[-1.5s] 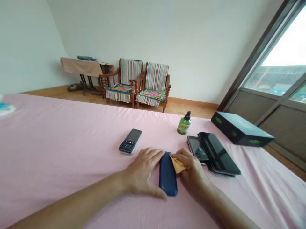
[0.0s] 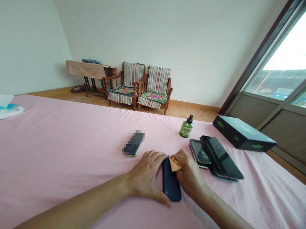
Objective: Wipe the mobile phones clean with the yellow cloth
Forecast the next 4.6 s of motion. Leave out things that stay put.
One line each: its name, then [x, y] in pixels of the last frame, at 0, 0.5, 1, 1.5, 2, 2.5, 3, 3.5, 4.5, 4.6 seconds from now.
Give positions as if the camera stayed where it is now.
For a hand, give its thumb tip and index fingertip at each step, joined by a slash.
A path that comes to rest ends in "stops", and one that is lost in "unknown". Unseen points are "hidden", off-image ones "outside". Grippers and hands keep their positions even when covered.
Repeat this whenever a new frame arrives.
yellow cloth: [175, 165] [178, 169] [178, 169] [172, 171] [180, 169] [180, 166] [179, 164] [179, 163] [181, 168] [181, 168]
right hand: [180, 169]/[171, 167] [180, 171]/[174, 173] [179, 171]/[169, 168] [168, 168]/[170, 168] [184, 173]/[173, 167] [176, 163]/[172, 169] [172, 159]/[172, 170] [174, 160]/[173, 170] [178, 165]/[173, 172] [178, 165]/[173, 172]

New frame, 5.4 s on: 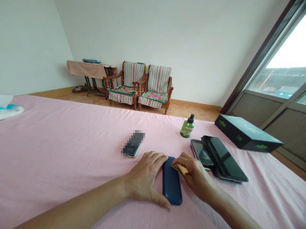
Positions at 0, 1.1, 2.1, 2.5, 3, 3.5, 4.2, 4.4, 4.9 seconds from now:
yellow cloth: [182, 169] [177, 169] [177, 164] [177, 162] [174, 169] [174, 165] [176, 166] stops
left hand: [174, 217]/[172, 159] [172, 215]/[172, 161] [171, 212]/[169, 152] [171, 212]/[167, 148] [171, 212]/[168, 149] [171, 212]/[168, 148] [174, 211]/[169, 161] [174, 211]/[170, 161] [173, 210]/[169, 159]
right hand: [179, 167]/[173, 173] [176, 168]/[170, 173] [175, 162]/[169, 166] [178, 164]/[169, 158] [176, 168]/[166, 169] [174, 162]/[165, 163] [175, 162]/[166, 163] [175, 163]/[165, 164] [179, 168]/[166, 166]

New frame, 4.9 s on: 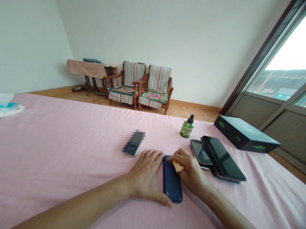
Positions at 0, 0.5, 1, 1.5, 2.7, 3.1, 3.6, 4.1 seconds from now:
yellow cloth: [177, 167] [173, 167] [176, 192] [187, 166] [193, 189] [191, 187] [204, 201] [226, 191]
blue keypad phone: [172, 179] [172, 181] [170, 177] [172, 178] [169, 177] [169, 178] [170, 179] [192, 146]
left hand: [173, 208]/[169, 158] [173, 207]/[169, 158] [173, 209]/[169, 158] [174, 207]/[168, 155] [170, 212]/[170, 150] [167, 214]/[170, 152] [167, 212]/[172, 149] [199, 164]/[190, 130]
right hand: [178, 167]/[166, 165] [176, 168]/[161, 159] [173, 190]/[160, 187] [183, 164]/[174, 158] [183, 177]/[178, 177] [182, 174]/[178, 175] [191, 191]/[188, 198] [215, 176]/[210, 179]

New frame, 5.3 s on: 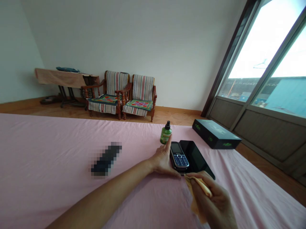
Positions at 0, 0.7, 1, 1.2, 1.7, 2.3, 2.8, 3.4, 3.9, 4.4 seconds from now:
yellow cloth: [198, 192] [197, 193] [192, 192] [191, 193] [190, 194] [191, 193] [187, 196] [145, 172] [144, 181] [148, 179]
black keypad phone: [107, 160] [107, 160] [107, 160] [107, 160] [107, 158] [136, 196] [146, 196] [143, 198] stops
left hand: [181, 182]/[170, 134] [176, 184]/[169, 136] [135, 166]/[137, 139] [117, 166]/[112, 138] [109, 161]/[110, 140] [137, 211]/[141, 165] outside/[137, 161] outside/[143, 173] [143, 227]/[142, 174] [143, 228]/[141, 175]
right hand: [191, 179]/[186, 179] [187, 181]/[183, 181] [182, 186]/[180, 186] [182, 186]/[180, 186] [180, 186]/[178, 187] [180, 188]/[177, 188] [177, 191]/[174, 194] [149, 175]/[139, 171] [150, 184]/[139, 183] [154, 184]/[144, 184]

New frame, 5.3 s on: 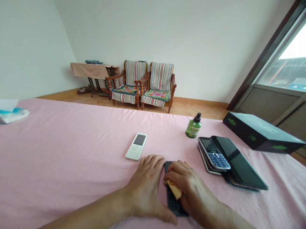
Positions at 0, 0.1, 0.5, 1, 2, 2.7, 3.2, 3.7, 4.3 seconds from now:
yellow cloth: [175, 189] [174, 195] [186, 169] [175, 171] [187, 177] [199, 206] [188, 173] [195, 197] [200, 189]
black keypad phone: [175, 190] [174, 189] [177, 188] [177, 188] [177, 186] [177, 186] [176, 186] [176, 186] [174, 178]
left hand: [176, 221]/[171, 166] [176, 222]/[171, 165] [177, 221]/[171, 162] [178, 218]/[172, 165] [179, 226]/[171, 163] [179, 224]/[171, 162] [177, 222]/[171, 162] [177, 223]/[170, 162] [177, 212]/[170, 158]
right hand: [174, 184]/[165, 188] [172, 192]/[165, 195] [185, 169]/[176, 168] [178, 170]/[166, 168] [192, 180]/[177, 175] [193, 201]/[183, 201] [191, 173]/[180, 171] [190, 191]/[181, 193] [196, 188]/[187, 189]

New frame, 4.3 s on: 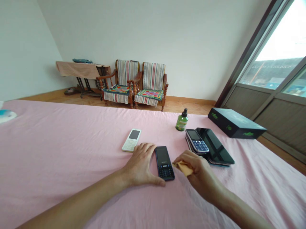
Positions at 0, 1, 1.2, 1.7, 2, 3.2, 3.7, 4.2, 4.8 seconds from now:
yellow cloth: [184, 168] [169, 169] [166, 167] [169, 166] [164, 170] [163, 157] [166, 163] [164, 163] [171, 156]
right hand: [182, 168]/[174, 169] [174, 169]/[163, 169] [172, 169]/[161, 169] [174, 170]/[164, 168] [170, 170]/[158, 170] [165, 156]/[156, 157] [168, 162]/[158, 164] [167, 162]/[157, 163] [173, 156]/[165, 157]

